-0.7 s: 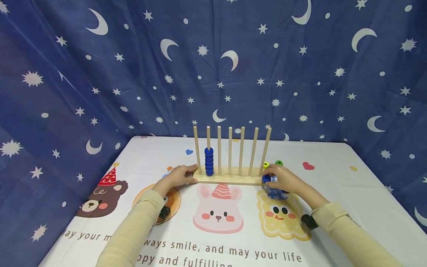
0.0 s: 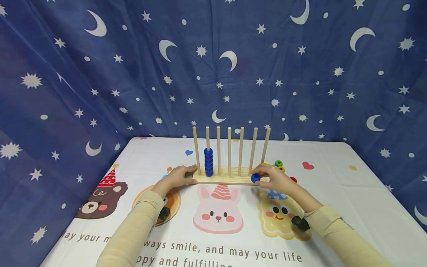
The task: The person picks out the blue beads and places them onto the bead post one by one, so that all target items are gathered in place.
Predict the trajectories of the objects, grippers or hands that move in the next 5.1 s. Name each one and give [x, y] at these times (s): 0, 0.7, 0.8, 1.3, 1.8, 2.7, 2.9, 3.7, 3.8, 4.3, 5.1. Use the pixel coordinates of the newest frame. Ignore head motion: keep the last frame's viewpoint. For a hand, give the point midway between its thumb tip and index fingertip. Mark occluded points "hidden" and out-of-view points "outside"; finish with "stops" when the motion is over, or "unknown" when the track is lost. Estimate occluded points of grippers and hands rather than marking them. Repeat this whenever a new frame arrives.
blue bead: [256, 177] [243, 177] [241, 176] [232, 173] [225, 166] [216, 150] [215, 144] [213, 127] [213, 127] [208, 124] [208, 125]
right hand: [252, 178] [241, 177] [238, 177] [229, 173] [223, 167] [214, 151] [212, 146] [212, 128] [211, 127] [207, 124] [207, 125]

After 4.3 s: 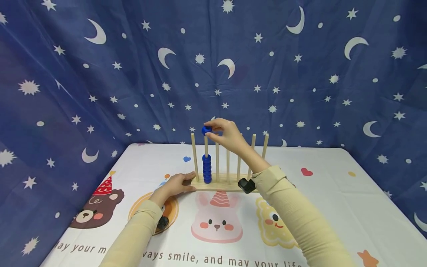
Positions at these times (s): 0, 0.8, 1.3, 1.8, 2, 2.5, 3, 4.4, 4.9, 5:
blue bead: [206, 130] [206, 131] [206, 131] [206, 153] stops
left hand: [195, 181] [195, 181] [195, 181] [195, 181] [195, 181] [196, 181] [195, 181] [184, 170] [192, 179] [193, 179]
right hand: [205, 130] [205, 131] [204, 131] [204, 132] [204, 132] [205, 132] [206, 132] [253, 144] [270, 156] [271, 157]

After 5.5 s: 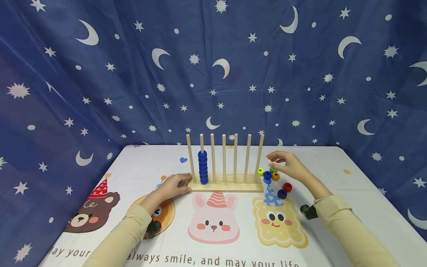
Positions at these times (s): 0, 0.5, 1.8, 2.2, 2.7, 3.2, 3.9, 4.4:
right hand: [268, 162] [266, 166] [265, 175] [265, 178] [267, 173] [266, 172] [268, 177] [264, 183]

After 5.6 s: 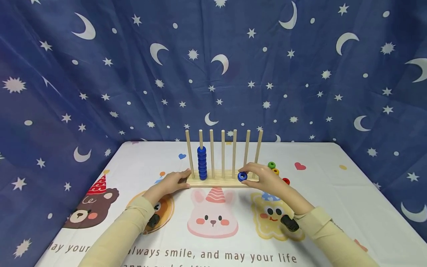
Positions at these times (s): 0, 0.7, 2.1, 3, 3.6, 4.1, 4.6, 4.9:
blue bead: [242, 176] [231, 171] [208, 151] [205, 134] [201, 126] [201, 127] [200, 129] [201, 144]
right hand: [240, 178] [229, 172] [206, 153] [203, 136] [199, 127] [199, 127] [198, 130] [198, 130]

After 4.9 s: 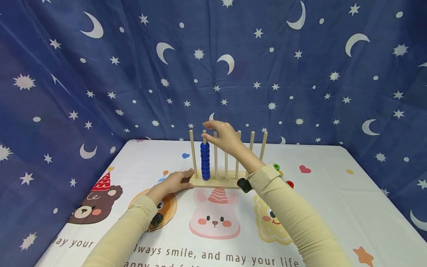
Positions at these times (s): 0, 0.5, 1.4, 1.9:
right hand: [202, 130] [202, 131] [214, 133] [222, 135]

